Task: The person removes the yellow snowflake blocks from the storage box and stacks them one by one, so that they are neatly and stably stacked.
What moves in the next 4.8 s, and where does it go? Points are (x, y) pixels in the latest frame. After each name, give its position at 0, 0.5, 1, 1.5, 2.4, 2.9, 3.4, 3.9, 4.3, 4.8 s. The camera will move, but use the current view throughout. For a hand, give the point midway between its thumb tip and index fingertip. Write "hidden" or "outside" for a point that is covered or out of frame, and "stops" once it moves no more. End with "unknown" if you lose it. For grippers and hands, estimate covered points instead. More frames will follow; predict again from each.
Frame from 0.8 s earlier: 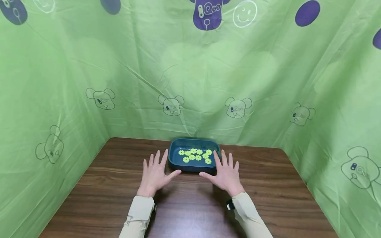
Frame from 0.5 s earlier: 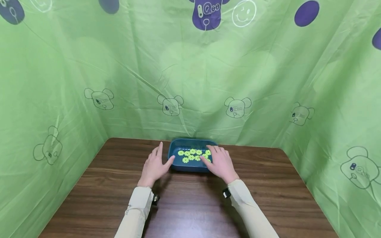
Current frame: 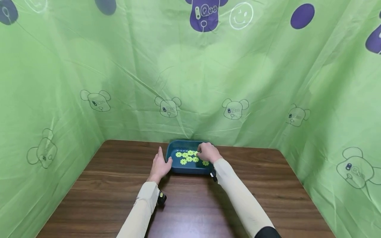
yellow snowflake block: (196, 159) (195, 159) (195, 158) (201, 152) (229, 162) (230, 165) stops
right hand: (196, 155) (196, 162) (196, 160) (199, 152) (229, 161) (230, 166) (230, 166) (229, 163) (214, 150) (190, 154)

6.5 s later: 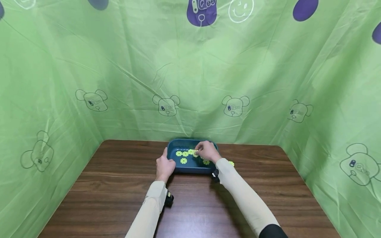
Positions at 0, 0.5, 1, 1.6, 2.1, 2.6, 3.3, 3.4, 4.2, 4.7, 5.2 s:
yellow snowflake block: (195, 153) (225, 138) (231, 158) (231, 162) stops
right hand: (194, 153) (225, 137) (231, 157) (232, 162) (232, 163) (232, 164) (232, 162) (232, 161) (197, 146) (182, 159) (183, 163)

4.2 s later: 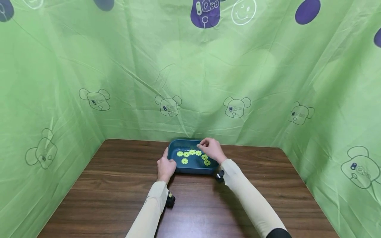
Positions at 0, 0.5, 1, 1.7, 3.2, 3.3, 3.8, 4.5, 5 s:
yellow snowflake block: (185, 161) (185, 161) (184, 161) (186, 161) (226, 147) (228, 149) (231, 160) (231, 163) (231, 164)
right hand: (198, 147) (183, 159) (184, 163) (185, 161) (227, 146) (229, 148) (233, 159) (233, 163) (233, 164)

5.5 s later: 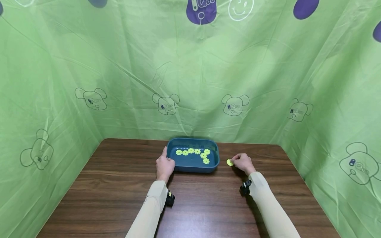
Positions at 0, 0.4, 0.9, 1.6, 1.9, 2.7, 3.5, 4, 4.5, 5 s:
yellow snowflake block: (197, 151) (197, 151) (197, 151) (197, 151) (197, 151) (196, 152) (197, 153) (198, 153) (213, 148) (228, 153)
right hand: (232, 162) (232, 162) (228, 154) (198, 145) (198, 151) (197, 155) (200, 153) (197, 152) (213, 148) (229, 152)

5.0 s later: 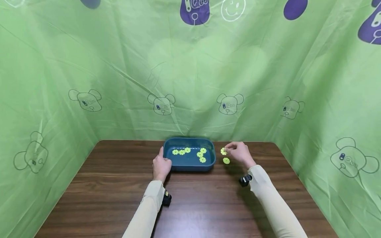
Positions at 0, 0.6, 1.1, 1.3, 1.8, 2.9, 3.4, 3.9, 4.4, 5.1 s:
yellow snowflake block: (224, 151) (226, 158) stops
right hand: (224, 150) (228, 157) (227, 158) (228, 159) (228, 160) (228, 157) (209, 140) (189, 144) (186, 150) (188, 156)

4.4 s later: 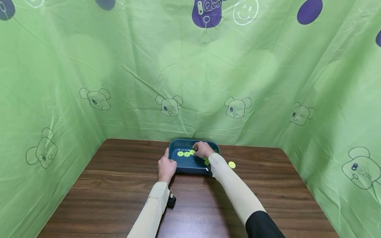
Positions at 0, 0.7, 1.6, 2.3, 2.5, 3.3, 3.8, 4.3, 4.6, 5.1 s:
yellow snowflake block: (192, 152) (193, 155) (202, 148) (226, 149) (229, 155) (232, 163) stops
right hand: (192, 152) (193, 158) (201, 147) (226, 148) (229, 153) (233, 162) (233, 163) (230, 164) stops

